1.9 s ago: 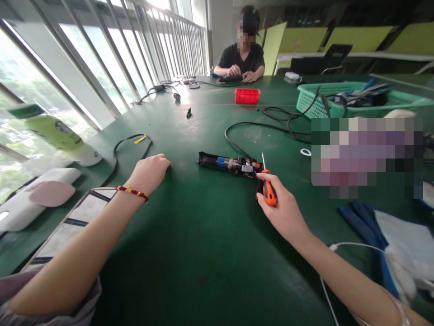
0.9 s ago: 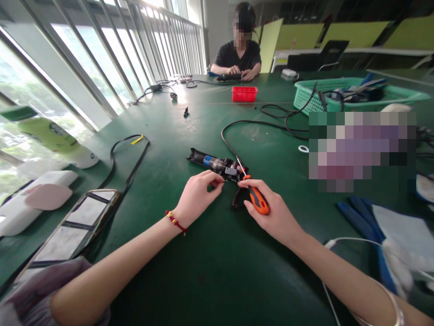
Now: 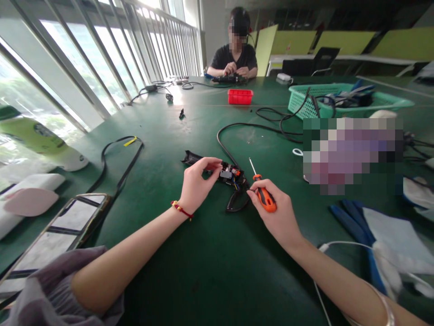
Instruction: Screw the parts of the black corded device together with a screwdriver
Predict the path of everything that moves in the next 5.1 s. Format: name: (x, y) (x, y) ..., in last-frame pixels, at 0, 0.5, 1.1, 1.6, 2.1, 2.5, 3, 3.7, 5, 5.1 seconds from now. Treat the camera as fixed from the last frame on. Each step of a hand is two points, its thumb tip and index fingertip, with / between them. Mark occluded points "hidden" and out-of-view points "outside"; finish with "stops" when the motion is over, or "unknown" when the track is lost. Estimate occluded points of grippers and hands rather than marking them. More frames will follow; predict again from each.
orange and black screwdriver: (262, 193) (260, 196) (260, 198) (269, 193) (273, 198) (271, 194) (272, 194) (273, 200) (271, 201) (266, 212)
left hand: (221, 168)/(223, 165) (221, 173)/(225, 173) (245, 202)/(249, 200) (230, 177)/(231, 177) (229, 177)/(231, 176) (230, 177)/(232, 177) (230, 179)/(233, 179) (226, 184)/(216, 168) stops
right hand: (251, 193)/(253, 195) (247, 196)/(250, 199) (247, 199)/(249, 201) (257, 193)/(256, 190) (262, 197)/(262, 189) (260, 198)/(265, 188) (263, 199)/(265, 188) (262, 201)/(267, 195) (259, 209)/(277, 187) (255, 209)/(268, 189)

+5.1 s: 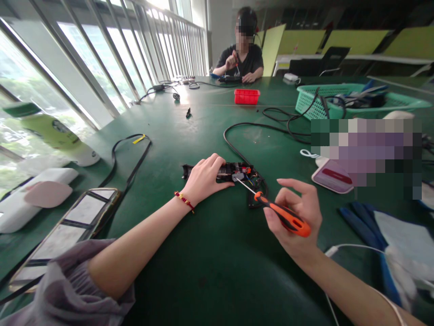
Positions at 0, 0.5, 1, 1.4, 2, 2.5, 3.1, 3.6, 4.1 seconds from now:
orange and black screwdriver: (275, 210) (277, 209) (277, 207) (277, 207) (279, 205) (278, 205) (280, 193) (274, 206) (278, 202)
right hand: (264, 208)/(278, 187) (265, 207)/(275, 190) (268, 204)/(281, 188) (268, 203)/(279, 192) (269, 203)/(293, 179) (268, 202)/(282, 182) (270, 202)/(291, 180) (267, 204)/(289, 180) (268, 199)/(280, 181)

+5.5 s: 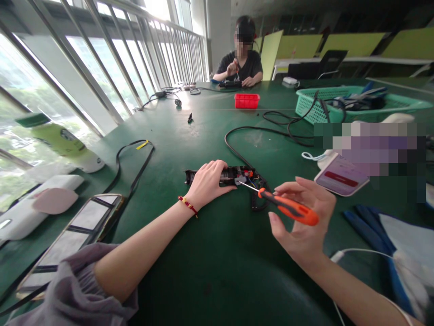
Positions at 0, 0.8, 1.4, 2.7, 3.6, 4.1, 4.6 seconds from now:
orange and black screwdriver: (281, 204) (283, 207) (281, 208) (280, 206) (281, 217) (294, 209) (291, 203)
right hand: (270, 211)/(294, 183) (273, 205)/(282, 190) (272, 210)/(299, 181) (272, 209)/(289, 185) (274, 215)/(272, 215) (289, 204)/(284, 209) (282, 202)/(303, 179)

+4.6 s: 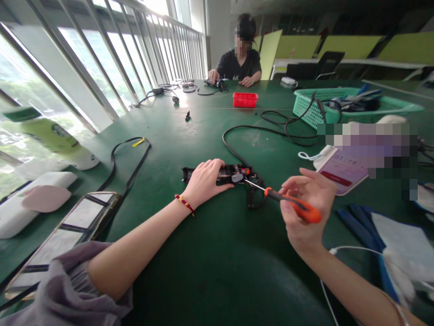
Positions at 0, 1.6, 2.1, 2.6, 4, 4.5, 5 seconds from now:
orange and black screwdriver: (287, 202) (245, 219) (281, 186) (270, 186) stops
black corded device: (220, 174) (144, 160) (216, 179) (234, 175) stops
left hand: (233, 186)/(223, 170) (145, 172)/(138, 165) (211, 190)/(210, 173) (190, 157)/(195, 150) (150, 175)/(151, 174) (152, 174)/(153, 171) (159, 172)/(156, 175)
right hand: (278, 200)/(298, 178) (243, 229)/(232, 221) (269, 192)/(271, 178) (260, 196)/(260, 179) stops

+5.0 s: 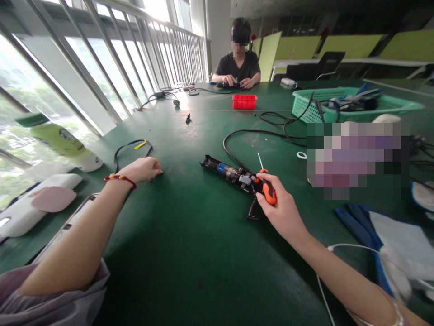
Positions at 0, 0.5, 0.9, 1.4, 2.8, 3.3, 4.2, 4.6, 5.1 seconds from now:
orange and black screwdriver: (267, 186) (265, 184) (266, 184) (266, 184) (267, 184) (266, 185) (266, 184) (266, 184) (278, 204)
left hand: (160, 174)/(158, 177) (240, 171)/(241, 175) (239, 173)/(239, 175) (240, 173)/(241, 176) (239, 170)/(241, 171) (241, 170)/(249, 174) (249, 183)/(250, 184) (247, 185)/(248, 186) (237, 187)/(231, 170)
right hand: (260, 196)/(257, 179) (260, 195)/(256, 175) (259, 195)/(256, 175) (260, 195)/(256, 175) (259, 196)/(257, 175) (259, 195)/(257, 175) (260, 196)/(257, 176) (258, 195)/(256, 175) (272, 204)/(274, 200)

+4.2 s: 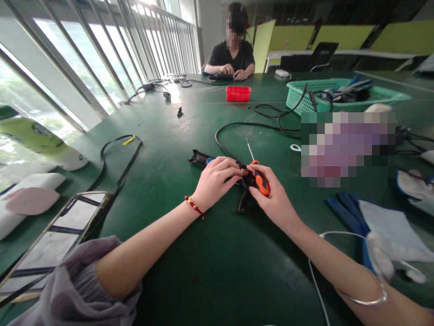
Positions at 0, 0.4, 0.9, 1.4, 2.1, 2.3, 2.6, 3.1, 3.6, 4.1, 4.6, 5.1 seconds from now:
orange and black screwdriver: (259, 177) (259, 177) (270, 197) (270, 190) (267, 190) (267, 191) (266, 185) (261, 198) (264, 194) (268, 184) (266, 195) (269, 183)
black corded device: (224, 168) (223, 168) (219, 168) (215, 165) stops
left hand: (242, 177)/(243, 178) (240, 179)/(241, 180) (230, 181)/(224, 164) (227, 175)/(217, 162) (227, 174)/(217, 162) (226, 174)/(217, 162) (228, 174)/(217, 162) (227, 173)/(218, 163) stops
right hand: (252, 189)/(249, 169) (251, 189)/(249, 168) (264, 197)/(266, 193) (265, 190)/(268, 190) (264, 189)/(264, 185) (261, 193)/(276, 173) (261, 193)/(276, 173) (253, 199)/(262, 178) (257, 195)/(261, 185) (258, 193)/(273, 173) (256, 193)/(262, 181) (259, 194)/(279, 171)

